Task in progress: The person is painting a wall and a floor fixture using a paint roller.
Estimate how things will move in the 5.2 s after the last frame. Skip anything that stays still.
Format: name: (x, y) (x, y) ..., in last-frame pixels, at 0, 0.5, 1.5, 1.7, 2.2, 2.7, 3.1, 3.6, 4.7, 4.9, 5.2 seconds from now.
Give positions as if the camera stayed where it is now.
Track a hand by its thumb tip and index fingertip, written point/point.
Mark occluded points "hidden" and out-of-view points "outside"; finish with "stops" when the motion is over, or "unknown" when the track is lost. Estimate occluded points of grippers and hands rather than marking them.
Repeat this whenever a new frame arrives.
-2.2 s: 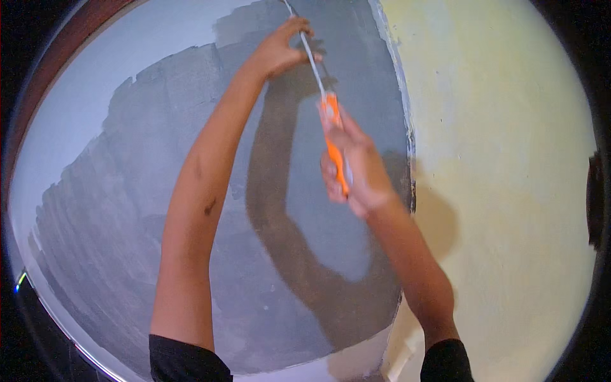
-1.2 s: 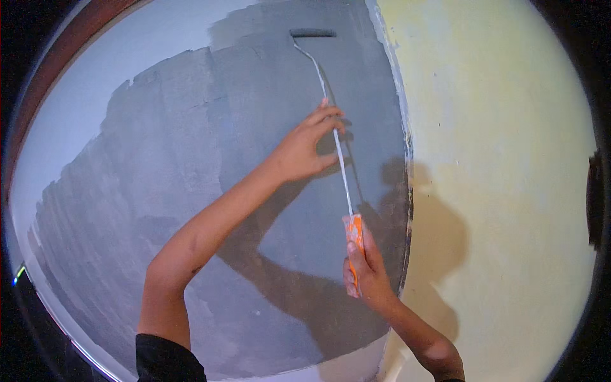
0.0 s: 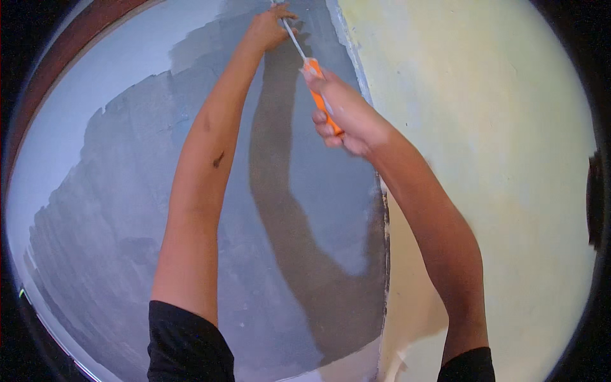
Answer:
paint roller with orange handle: (298, 46) (330, 83) (349, 173) (349, 208) (203, 379) outside outside hidden hidden hidden hidden
left hand: (305, 35)/(300, 17) (324, 64)/(319, 50) (344, 163)/(340, 146) (344, 261)/(347, 250) outside/(238, 381) outside outside unknown
right hand: (313, 78)/(311, 82) (346, 127)/(340, 122) (358, 252)/(360, 232) (355, 327)/(358, 317) outside outside outside outside unknown

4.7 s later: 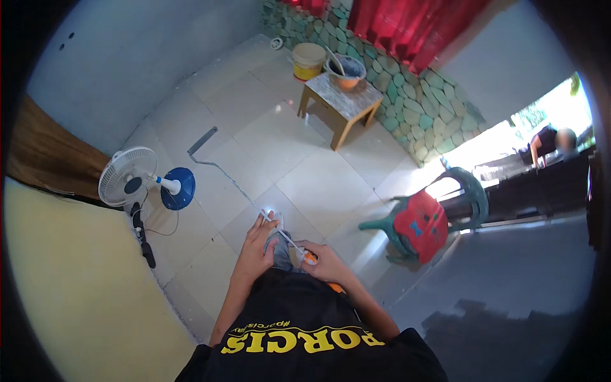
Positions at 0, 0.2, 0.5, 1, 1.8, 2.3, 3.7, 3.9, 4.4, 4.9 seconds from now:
paint roller with orange handle: (258, 205) (240, 146) (254, 75) (297, 24) (332, 19) (325, 30) (329, 41) stops
left hand: (275, 242)/(278, 221) (266, 190)/(266, 169) (273, 115)/(275, 97) (309, 52)/(308, 41) (321, 32)/(330, 33) (309, 39)/(320, 44) (312, 48)/(325, 56) stops
right hand: (302, 263)/(295, 245) (293, 210)/(285, 192) (294, 132)/(289, 120) (316, 60)/(312, 55) (317, 30)/(325, 35) (305, 35)/(312, 43) (323, 52)/(321, 57) (323, 53)/(321, 59) (322, 56)/(321, 59) (320, 57)/(320, 61)

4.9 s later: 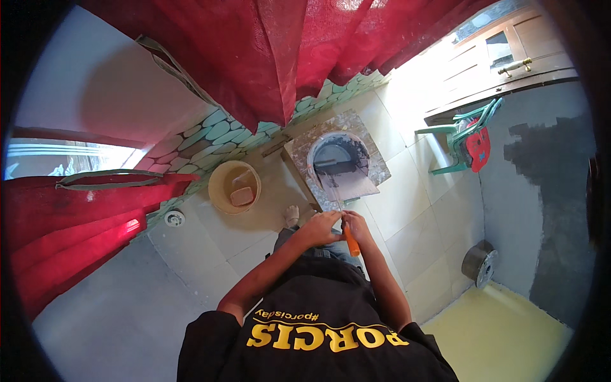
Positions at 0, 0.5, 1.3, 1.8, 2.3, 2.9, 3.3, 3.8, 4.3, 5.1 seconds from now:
paint roller with orange handle: (339, 204) (337, 208) (335, 207) (332, 201) (323, 201) stops
dark wooden door: (495, 61) (495, 61) (495, 61) (495, 61) (495, 61) (495, 61) (520, 68) (521, 57) (498, 31) (481, 15)
left hand: (346, 238)/(343, 213) (342, 240)/(343, 215) (341, 225)/(340, 214) (337, 215)/(336, 210) (417, 189)/(414, 179) (511, 135)/(504, 115) (540, 96)/(533, 79) (532, 78)/(534, 63) (510, 40)/(508, 29) (464, 47)/(465, 42)
right hand: (343, 214)/(339, 210) (341, 219)/(337, 213) (341, 215)/(335, 209) (354, 225)/(347, 220) (430, 214)/(423, 209) (505, 137)/(498, 134) (523, 92)/(522, 89) (517, 81)/(519, 79) (496, 47)/(503, 43) (475, 14)/(483, 10)

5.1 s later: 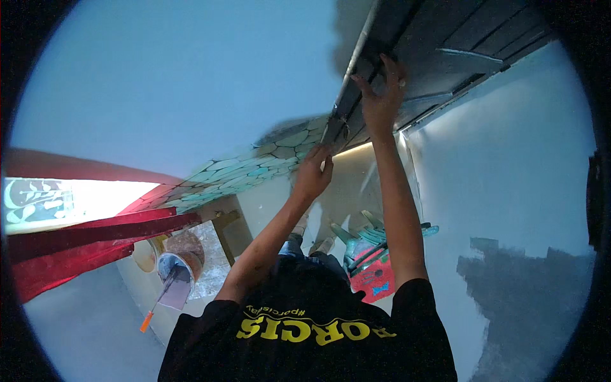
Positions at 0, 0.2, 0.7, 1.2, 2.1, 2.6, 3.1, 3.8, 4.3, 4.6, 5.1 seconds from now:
dark wooden door: (425, 62) (433, 71) (387, 107) (383, 108) (388, 72) (410, 53) (419, 46) (339, 147) stops
green plastic chair with red cushion: (374, 263) (374, 263) (381, 258) (377, 256) (362, 207) (364, 186) (365, 180) (369, 188) stops
left hand: (326, 159)/(332, 147) (344, 139)/(350, 122) (355, 119)/(356, 99) (349, 109)/(346, 90) (338, 118)/(340, 105) (349, 123)/(350, 113) (355, 124)/(350, 105) (288, 261)/(280, 248) (268, 307)/(262, 295) (234, 337)/(231, 329) (184, 356)/(179, 351)
right hand: (355, 76)/(382, 56) (369, 78)/(388, 58) (404, 237)/(415, 233) (389, 237)/(381, 233) (376, 172)/(356, 164) (371, 133)/(366, 140) (378, 124)/(372, 117) (341, 183)/(338, 181) (304, 260)/(303, 259) (267, 288)/(268, 284) (197, 319)/(199, 316)

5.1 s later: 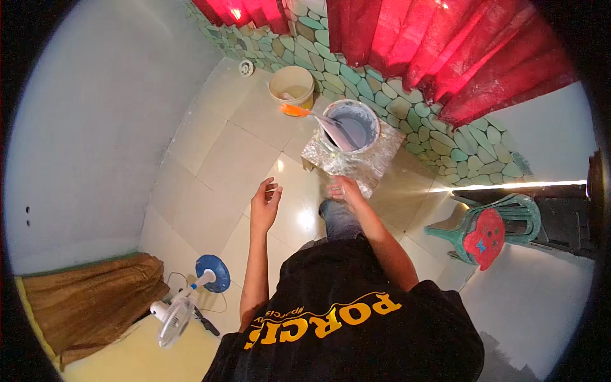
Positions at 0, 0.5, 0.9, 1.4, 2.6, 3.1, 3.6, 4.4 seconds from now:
left hand: (281, 189)/(274, 179) (294, 125)/(287, 104) (296, 115)/(301, 108) (276, 126)/(310, 103) (290, 127)/(313, 114) (294, 130)/(317, 118) stops
right hand: (336, 176)/(331, 177) (318, 118)/(309, 123) (314, 116)/(311, 120) (315, 124)/(310, 121) (321, 123)/(316, 121) (319, 126)/(316, 124) stops

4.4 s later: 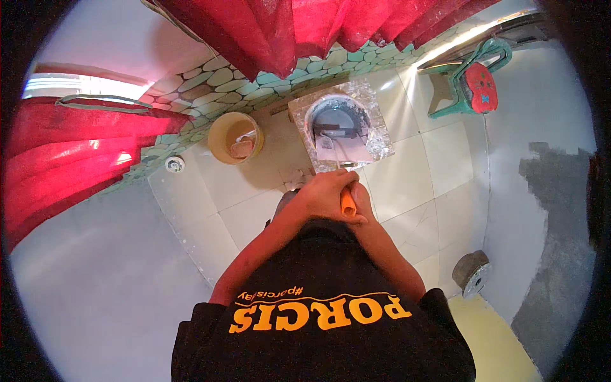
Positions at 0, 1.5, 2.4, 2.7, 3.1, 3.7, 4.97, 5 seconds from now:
paint roller with orange handle: (338, 165) (333, 164) (336, 158) (359, 175) (414, 233) (505, 275) (521, 316) (523, 318)
left hand: (358, 218)/(352, 177) (355, 217)/(350, 182) (353, 208)/(350, 171) (348, 235)/(354, 183) (414, 226)/(418, 216) (496, 287)/(489, 287) (504, 324)/(505, 322) (505, 324)/(505, 322)
right hand: (344, 173)/(335, 173) (350, 181)/(342, 169) (341, 172)/(333, 169) (362, 210)/(361, 189) (410, 294)/(425, 263) (466, 311)/(471, 305) (497, 323)/(497, 324) (499, 325)/(500, 327)

